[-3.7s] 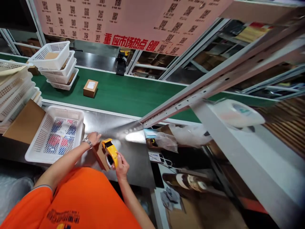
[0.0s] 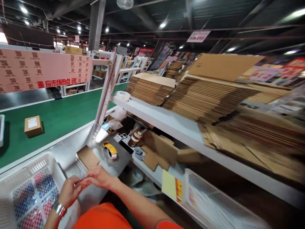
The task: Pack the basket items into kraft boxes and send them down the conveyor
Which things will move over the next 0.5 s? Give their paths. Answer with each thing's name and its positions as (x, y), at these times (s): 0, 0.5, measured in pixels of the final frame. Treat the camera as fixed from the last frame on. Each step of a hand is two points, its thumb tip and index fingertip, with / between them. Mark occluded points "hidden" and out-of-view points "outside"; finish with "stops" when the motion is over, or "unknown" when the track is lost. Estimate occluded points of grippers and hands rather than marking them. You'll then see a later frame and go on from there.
white shipping label: (82, 181) (90, 168)
left hand: (85, 182)/(81, 190) (97, 174)/(95, 176)
right hand: (84, 181)/(86, 181) (97, 169)/(95, 174)

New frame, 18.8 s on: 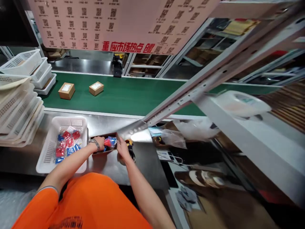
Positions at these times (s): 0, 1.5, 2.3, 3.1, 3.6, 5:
handful of red and blue packets: (68, 142) hidden (69, 137) (90, 141) (103, 144) (103, 144)
blue packet: hidden hidden (61, 158) (61, 158) hidden (95, 145)
right hand: (117, 140)/(114, 137) (117, 140)/(116, 137) (116, 140)/(114, 137) (115, 139)/(113, 136) (115, 140)/(113, 137) (99, 146)/(98, 142)

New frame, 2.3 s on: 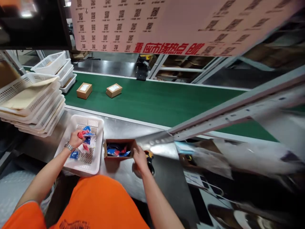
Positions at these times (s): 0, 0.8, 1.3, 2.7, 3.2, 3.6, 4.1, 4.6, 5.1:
long kraft box: (120, 150) (118, 149) (119, 149) (121, 149) (121, 150) (120, 150) (115, 156) (124, 153) (122, 156)
handful of red and blue packets: (85, 135) (105, 144) (119, 150) stops
blue packet: (74, 155) (74, 155) hidden (111, 149) stops
red and white printed leaflet: (86, 146) (86, 146) (86, 146) (86, 146) (84, 147) (82, 147) (110, 145) (129, 150) (125, 151)
right hand: (134, 148)/(132, 144) (133, 147)/(131, 143) (132, 147)/(131, 144) (115, 151)/(113, 147) (116, 149)/(116, 146) (118, 148)/(117, 146) (120, 147)/(118, 132) (142, 154)/(133, 151) (133, 156)/(127, 152)

